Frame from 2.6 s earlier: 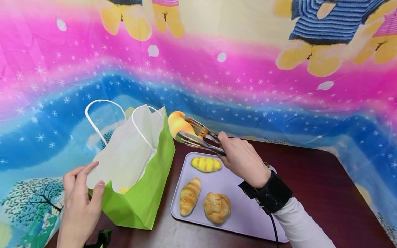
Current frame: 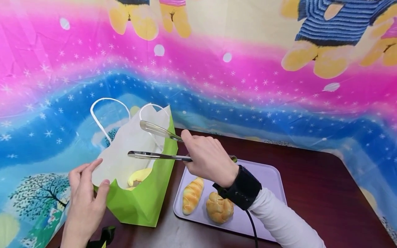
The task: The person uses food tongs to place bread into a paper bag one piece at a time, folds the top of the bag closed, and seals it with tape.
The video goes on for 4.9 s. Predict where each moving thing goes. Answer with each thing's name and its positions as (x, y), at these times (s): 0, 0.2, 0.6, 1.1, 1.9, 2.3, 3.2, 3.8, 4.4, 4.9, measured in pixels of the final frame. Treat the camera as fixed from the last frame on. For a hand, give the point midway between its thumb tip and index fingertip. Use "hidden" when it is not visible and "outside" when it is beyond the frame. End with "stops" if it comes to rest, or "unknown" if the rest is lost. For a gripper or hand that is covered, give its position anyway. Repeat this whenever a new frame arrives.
metal food tongs: (171, 146) (186, 141) (205, 138) (220, 142) (229, 152) (228, 157) (224, 164) stops
right hand: (190, 152) (205, 148) (223, 146) (235, 149) (241, 157) (238, 161) (234, 165) stops

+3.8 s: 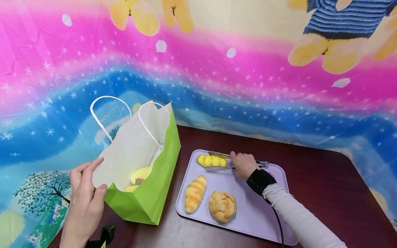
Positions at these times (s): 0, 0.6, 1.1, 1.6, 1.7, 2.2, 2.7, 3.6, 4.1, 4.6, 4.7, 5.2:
metal food tongs: (227, 163) (228, 162) (228, 162) (230, 162) (230, 162) (232, 160) (233, 158) (232, 151) (231, 149) (230, 146) (229, 145) (227, 142)
yellow striped bread: (212, 161) (216, 160) (214, 162) (215, 163) (215, 162) (217, 161) (217, 161) (215, 159) (214, 155) (218, 154) (215, 153) (204, 155)
right hand: (235, 165) (235, 164) (236, 164) (238, 165) (238, 164) (241, 161) (243, 160) (245, 156) (245, 153) (246, 150) (246, 150) (244, 147)

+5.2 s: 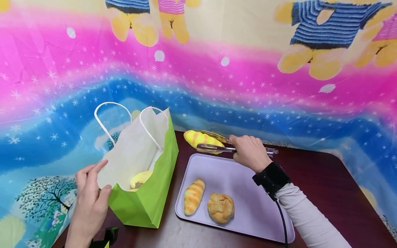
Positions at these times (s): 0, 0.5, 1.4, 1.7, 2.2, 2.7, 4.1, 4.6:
metal food tongs: (223, 145) (221, 141) (215, 137) (210, 135) (200, 134) (186, 135) (156, 151) (155, 154)
yellow striped bread: (203, 141) (200, 137) (191, 131) (185, 131) (172, 131) (156, 134) (123, 155) (123, 160)
right hand: (239, 148) (240, 146) (236, 140) (231, 139) (221, 136) (209, 136) (174, 147) (172, 152)

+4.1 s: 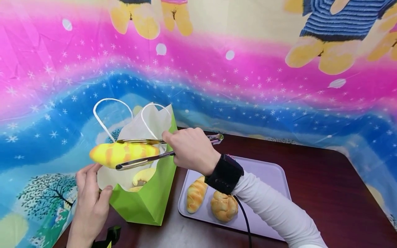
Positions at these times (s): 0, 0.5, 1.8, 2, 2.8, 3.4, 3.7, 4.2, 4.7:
metal food tongs: (158, 149) (157, 153) (161, 155) (161, 154) (181, 146) (191, 150) (195, 152) (199, 157) (203, 161)
yellow striped bread: (124, 154) (124, 159) (162, 153) stops
right hand: (177, 146) (174, 150) (177, 153) (178, 153) (202, 147) (212, 151) (217, 153) (219, 159) (221, 164)

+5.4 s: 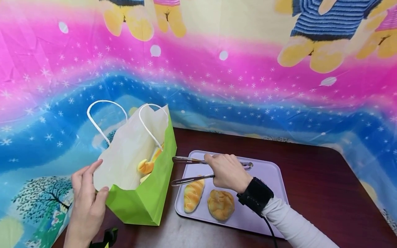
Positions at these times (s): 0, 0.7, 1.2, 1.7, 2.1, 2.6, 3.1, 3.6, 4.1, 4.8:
metal food tongs: (200, 169) (202, 177) (202, 179) (204, 179) (206, 180) (204, 179) (202, 177) (205, 177) (206, 176) (208, 173)
golden croissant: (194, 194) (194, 194) (194, 194) (194, 194) (194, 194) (194, 194) (191, 192) (192, 191) (186, 189) (186, 184)
right hand: (216, 170) (214, 180) (214, 179) (215, 171) (212, 169) (208, 168) (206, 169) (210, 170) (214, 168) (220, 167)

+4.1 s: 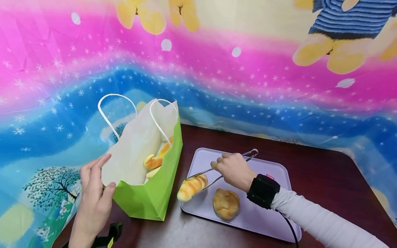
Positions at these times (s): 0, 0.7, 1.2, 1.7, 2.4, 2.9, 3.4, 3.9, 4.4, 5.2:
metal food tongs: (213, 175) (216, 172) (216, 169) (215, 167) (212, 160) (210, 157) (208, 154) (203, 152) (198, 149) (188, 148)
golden croissant: (193, 187) (193, 182) (191, 178) (187, 176) (181, 168) (178, 166) (174, 162) (166, 159) (162, 157) (148, 159)
right hand: (221, 168) (228, 166) (230, 166) (229, 163) (229, 157) (228, 154) (228, 151) (223, 149) (219, 146) (208, 144)

